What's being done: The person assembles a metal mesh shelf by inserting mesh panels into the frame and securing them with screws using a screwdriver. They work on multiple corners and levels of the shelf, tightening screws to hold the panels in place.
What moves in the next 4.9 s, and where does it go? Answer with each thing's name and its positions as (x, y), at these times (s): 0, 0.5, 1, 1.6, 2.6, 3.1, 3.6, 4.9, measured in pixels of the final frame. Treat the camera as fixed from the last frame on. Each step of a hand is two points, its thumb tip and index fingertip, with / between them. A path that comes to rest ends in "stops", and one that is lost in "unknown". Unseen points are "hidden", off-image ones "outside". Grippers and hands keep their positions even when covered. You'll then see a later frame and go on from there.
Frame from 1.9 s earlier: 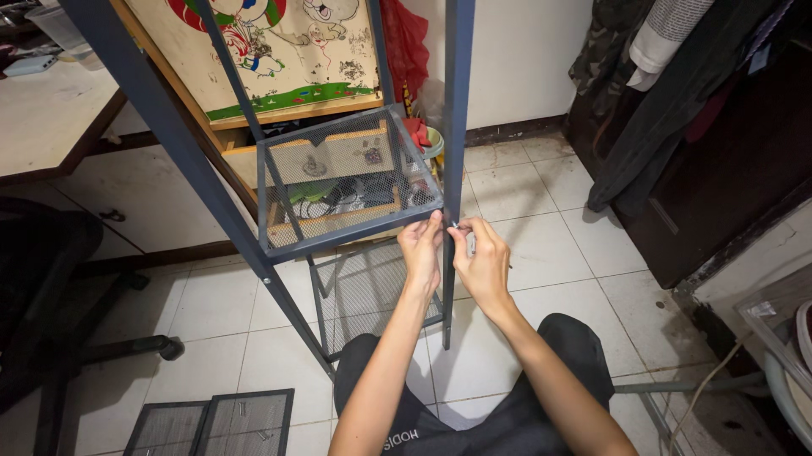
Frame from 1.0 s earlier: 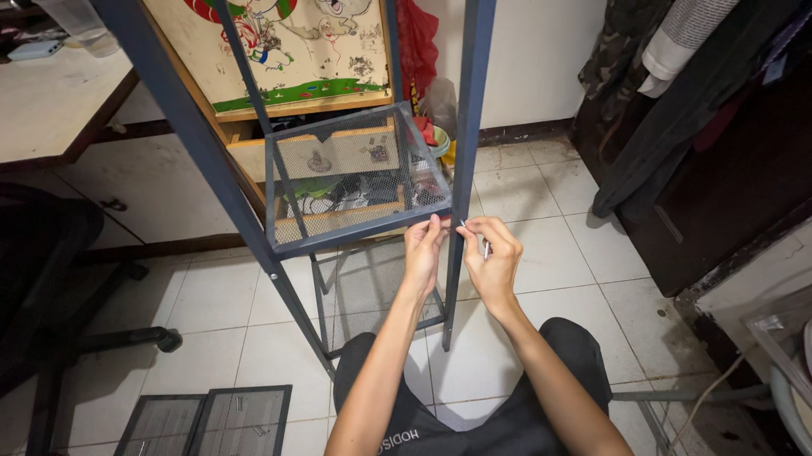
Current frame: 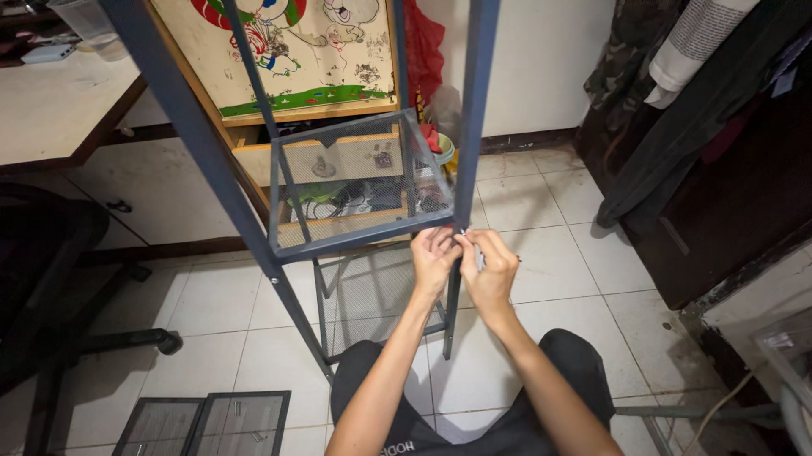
blue-gray metal mesh shelf rack: (355, 184) (373, 180) (373, 179) (361, 183) (355, 184) (355, 187) (353, 185) (345, 182)
left hand: (464, 245)/(450, 222) (459, 241)/(453, 220) (456, 237)/(450, 219) (449, 230)/(445, 217) (448, 226)/(445, 219) (447, 228)/(443, 221) (439, 218)/(443, 219) (442, 241)/(435, 209)

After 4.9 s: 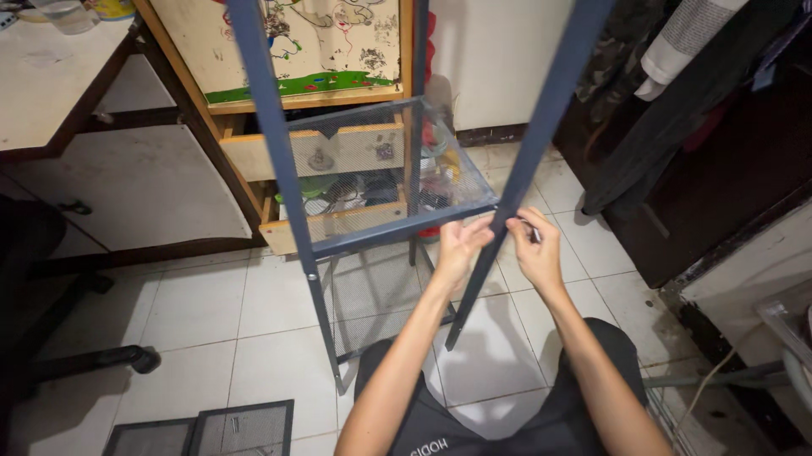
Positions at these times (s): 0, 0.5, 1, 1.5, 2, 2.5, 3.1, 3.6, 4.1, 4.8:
thin metal screwdriver with red tape: (535, 237) (524, 246) (523, 242) (519, 241) (529, 244) (529, 243) (559, 271) (547, 258) (543, 261) (541, 276)
left hand: (489, 232)/(477, 200) (491, 225)/(481, 206) (474, 211)/(476, 205) (485, 223)/(480, 208) (495, 233)/(479, 211) (496, 236)/(472, 215) (495, 238)/(474, 216) stops
right hand: (508, 220)/(509, 217) (504, 218)/(501, 217) (501, 219)/(499, 214) (499, 217)/(495, 217) (498, 223)/(505, 218) (516, 240)/(523, 217) (589, 263)/(586, 252) (596, 277)/(590, 270) (586, 286)/(581, 278) (574, 310)/(580, 291)

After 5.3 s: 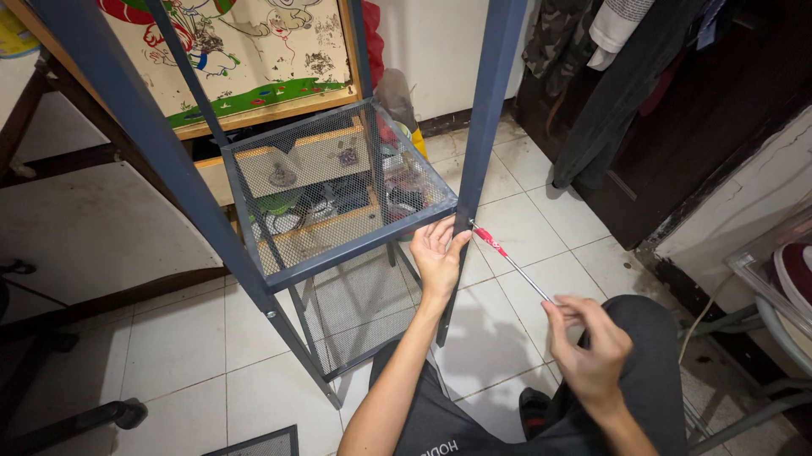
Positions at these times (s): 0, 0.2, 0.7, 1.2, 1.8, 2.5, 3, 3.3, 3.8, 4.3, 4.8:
blue-gray metal mesh shelf rack: (330, 189) (332, 188) (332, 188) (337, 183) (352, 180) (354, 181) stops
right hand: (549, 308)/(558, 296) (539, 311)/(533, 302) (558, 296)/(551, 300) (551, 306)/(549, 297) (550, 306)/(550, 294) (564, 276)/(565, 272) (539, 312)/(521, 298) (537, 320)/(524, 313) (549, 302)/(564, 296) (564, 293)/(547, 283) (562, 310)/(556, 310)

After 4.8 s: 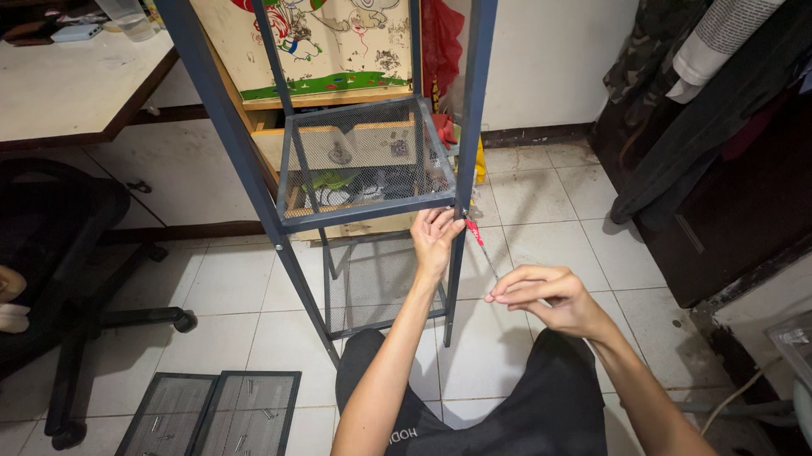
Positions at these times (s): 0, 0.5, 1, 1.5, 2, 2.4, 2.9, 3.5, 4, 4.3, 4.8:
left hand: (464, 223)/(449, 201) (463, 224)/(446, 200) (462, 224)/(445, 203) (460, 224)/(443, 205) (478, 247)/(491, 237) (480, 251)/(485, 245) (481, 245)/(480, 252) (480, 254)/(483, 252) (483, 253)/(486, 253) (482, 253)/(484, 256) (472, 241)/(467, 236)
right hand: (510, 307)/(499, 302) (512, 303)/(496, 296) (496, 293)/(511, 295) (510, 294)/(513, 279) (509, 298)/(504, 290) (512, 309)/(496, 294) (500, 293)/(518, 284) (504, 316)/(494, 294) (494, 306)/(503, 292) (486, 305)/(495, 292) (508, 314)/(497, 302)

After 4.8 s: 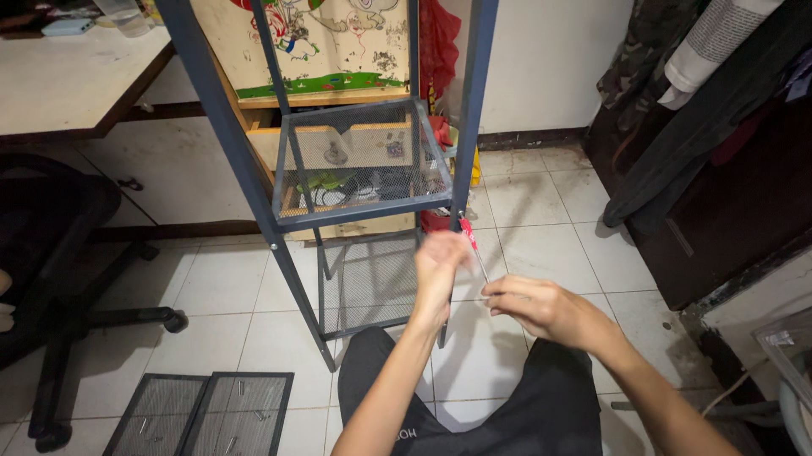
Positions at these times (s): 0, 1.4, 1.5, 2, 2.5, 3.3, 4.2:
thin metal screwdriver with red tape: (480, 262) (456, 267) (430, 275) (274, 311) (275, 307) (270, 300) (269, 302)
left hand: (466, 242)/(461, 237) (456, 259)/(467, 238) (424, 269)/(433, 244) (275, 294)/(263, 276) (278, 286)/(267, 266) (286, 298)/(269, 282) (284, 299)/(268, 287)
right hand: (502, 314)/(492, 303) (498, 347)/(475, 336) (469, 365)/(435, 350) (292, 387)/(271, 375) (300, 368)/(267, 361) (263, 345)/(265, 332) (259, 362)/(259, 349)

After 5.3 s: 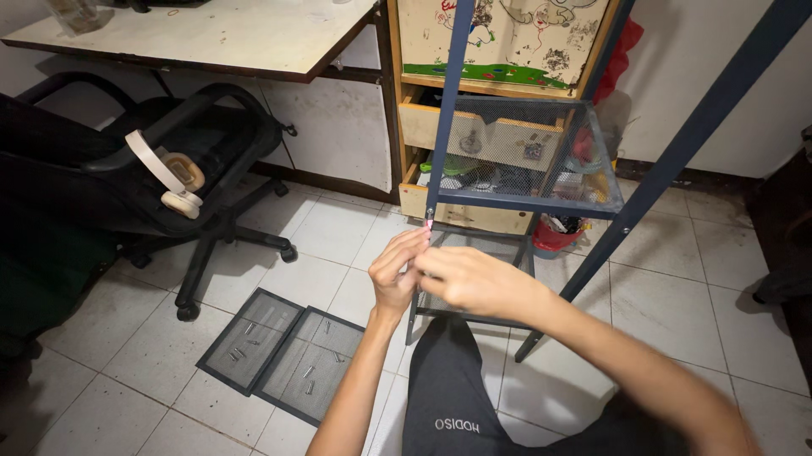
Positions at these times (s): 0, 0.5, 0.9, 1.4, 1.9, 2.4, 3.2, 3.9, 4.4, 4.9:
blue-gray metal mesh shelf rack: (524, 152) (524, 152) (524, 152) (524, 152) (524, 152) (524, 152) (527, 152) (525, 150) (534, 154) (511, 163)
thin metal screwdriver with red tape: (422, 247) (422, 256) (425, 255) (427, 258) (427, 256) (426, 254) (426, 255) (648, 279) (650, 301) (626, 195)
left hand: (423, 253)/(425, 238) (442, 230)/(416, 204) (434, 213)/(427, 202) (434, 214)/(428, 202) (434, 214)/(428, 203) (433, 212)/(426, 204) (435, 217)/(428, 203) (432, 213)/(425, 198) (442, 220)/(443, 210) (541, 264)/(529, 251)
right hand: (444, 296)/(428, 280) (438, 316)/(429, 297) (435, 315)/(425, 299) (428, 299)/(432, 296) (430, 298)/(429, 283) (423, 298)/(428, 282) (429, 314)/(427, 302) (620, 238)/(651, 234) (601, 243)/(614, 246) (608, 186)/(615, 181)

